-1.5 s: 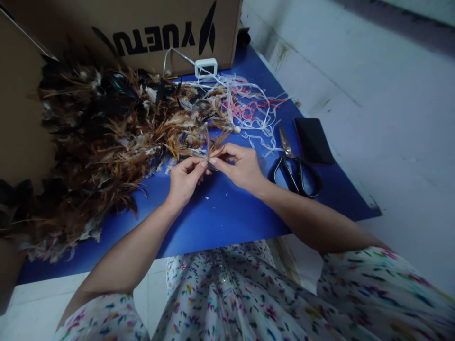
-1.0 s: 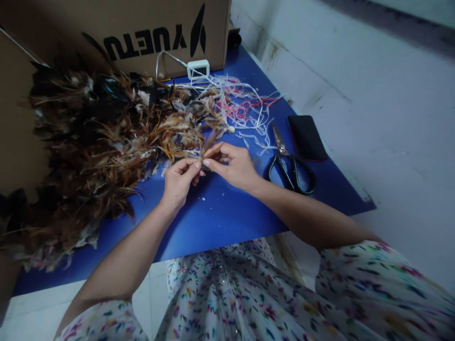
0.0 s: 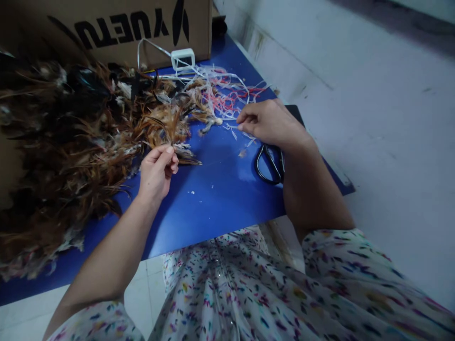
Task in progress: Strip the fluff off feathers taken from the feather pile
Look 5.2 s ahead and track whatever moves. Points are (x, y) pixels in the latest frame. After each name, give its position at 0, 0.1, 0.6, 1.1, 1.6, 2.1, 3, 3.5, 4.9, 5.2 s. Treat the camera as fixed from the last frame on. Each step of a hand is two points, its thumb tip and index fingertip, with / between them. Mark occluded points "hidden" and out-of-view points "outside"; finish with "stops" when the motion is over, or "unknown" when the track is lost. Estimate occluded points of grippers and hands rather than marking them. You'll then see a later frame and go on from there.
small brown feather tuft: (171, 135) (173, 134) (177, 135) (178, 137) (180, 138) (183, 140) (182, 139) (184, 142) (195, 143) (187, 140)
left hand: (177, 148)/(172, 150) (178, 149)/(174, 151) (182, 150)/(178, 152) (182, 150)/(180, 154) (183, 151)/(180, 153) (185, 155)/(183, 154) (185, 153)/(182, 154) (187, 153)/(183, 155) (196, 156)/(193, 160) (188, 152)/(185, 157)
right hand: (241, 128)/(238, 127) (244, 128)/(243, 127) (248, 142)/(248, 143) (231, 158)/(231, 162) (245, 163)/(235, 163) (292, 158)/(292, 152) (251, 139)/(244, 136) (230, 124)/(228, 126) (191, 149)/(199, 151) (197, 147)/(198, 149)

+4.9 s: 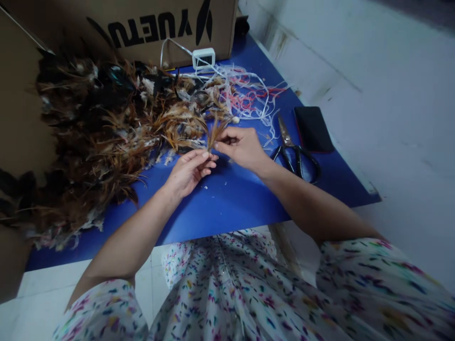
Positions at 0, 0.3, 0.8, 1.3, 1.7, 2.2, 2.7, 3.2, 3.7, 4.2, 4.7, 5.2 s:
small brown feather tuft: (213, 138) (205, 135) (208, 156) (227, 164) (212, 138) (209, 157) (222, 149) (214, 139) (217, 138) (217, 139) (218, 139) (215, 142)
left hand: (213, 151)/(209, 155) (205, 147)/(202, 152) (207, 157)/(207, 163) (221, 167)/(219, 171) (207, 150)/(204, 152) (206, 159)/(208, 162) (217, 160)/(213, 161) (205, 150)/(205, 154) (209, 152)/(209, 158) (211, 153)/(203, 154) (210, 152)/(207, 156) (208, 152)/(203, 154)
right hand: (209, 144)/(216, 147) (214, 143)/(215, 145) (208, 154)/(208, 157) (213, 153)/(216, 154) (207, 155)/(212, 156) (208, 156)/(210, 160) (212, 155)/(217, 153) (202, 152)/(213, 151) (206, 148)/(217, 148) (206, 153)/(218, 150) (207, 155)/(221, 151) (207, 160)/(216, 156)

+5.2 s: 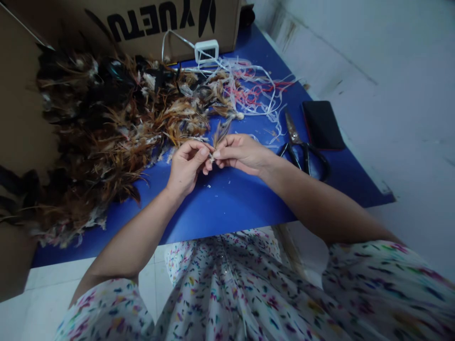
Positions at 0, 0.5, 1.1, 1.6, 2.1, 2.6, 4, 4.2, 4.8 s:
small brown feather tuft: (219, 139) (218, 139) (217, 140) (217, 142) (213, 153) (215, 153) (220, 160) (221, 161) (218, 156)
left hand: (212, 149)/(207, 152) (209, 148)/(203, 150) (209, 146)/(201, 149) (212, 148)/(204, 150) (210, 146)/(202, 148) (217, 152)/(202, 151) (223, 159)/(216, 159) (225, 160)/(217, 160) (219, 155)/(210, 152)

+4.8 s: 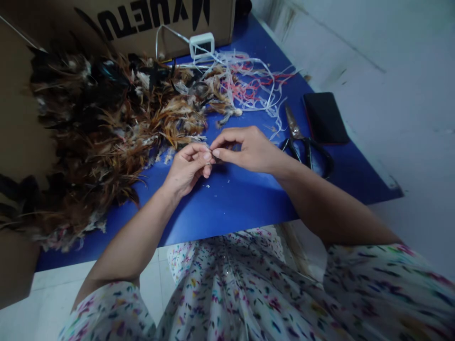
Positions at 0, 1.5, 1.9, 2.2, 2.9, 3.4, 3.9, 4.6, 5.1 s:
right hand: (214, 153)/(210, 153) (213, 156)/(216, 156) (214, 155)/(213, 154) (210, 160)/(214, 157) (216, 158)/(220, 158) (219, 159)/(215, 158) (215, 155)/(213, 155) (211, 155)/(210, 154) (202, 150)/(211, 148)

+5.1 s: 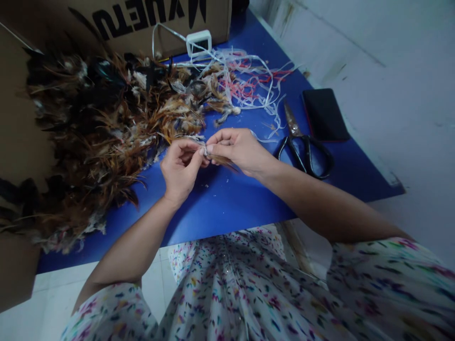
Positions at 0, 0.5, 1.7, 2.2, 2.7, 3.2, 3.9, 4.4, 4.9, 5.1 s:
small brown feather tuft: (216, 158) (216, 160) (220, 156) (219, 153) (210, 147) (210, 147) (200, 134) (169, 121) (30, 172) outside
left hand: (210, 149)/(196, 148) (208, 148)/(195, 145) (204, 146)/(196, 147) (204, 146)/(194, 146) (203, 145)/(194, 143) (204, 145)/(203, 143) (192, 137)/(189, 146) (166, 126)/(166, 133) (47, 187)/(53, 190) outside
right hand: (200, 151)/(209, 148) (197, 150)/(209, 152) (207, 149)/(213, 149) (207, 146)/(212, 148) (207, 147)/(211, 144) (212, 147)/(209, 145) (215, 123)/(217, 135) (214, 134)/(215, 142) (212, 147)/(209, 151) (212, 149)/(209, 152)

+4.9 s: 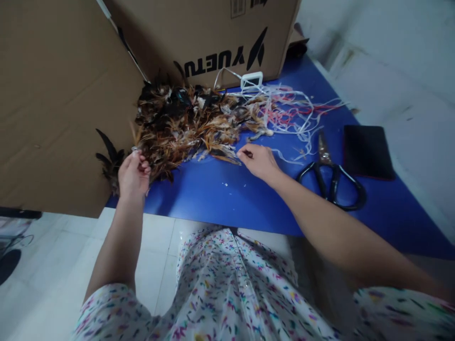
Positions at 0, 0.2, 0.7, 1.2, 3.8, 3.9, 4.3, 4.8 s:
small brown feather tuft: (135, 140) (87, 162) (88, 177) hidden hidden hidden hidden hidden
left hand: (138, 149)/(138, 153) (89, 171)/(94, 174) (86, 188)/(87, 187) (110, 179)/(111, 177) unknown
right hand: (239, 154)/(236, 157) (240, 156)/(236, 158) (239, 163)/(235, 160) (239, 162)/(235, 161) (250, 157)/(240, 157) (251, 157)/(240, 156) (240, 151)/(238, 151) (236, 161)/(235, 161)

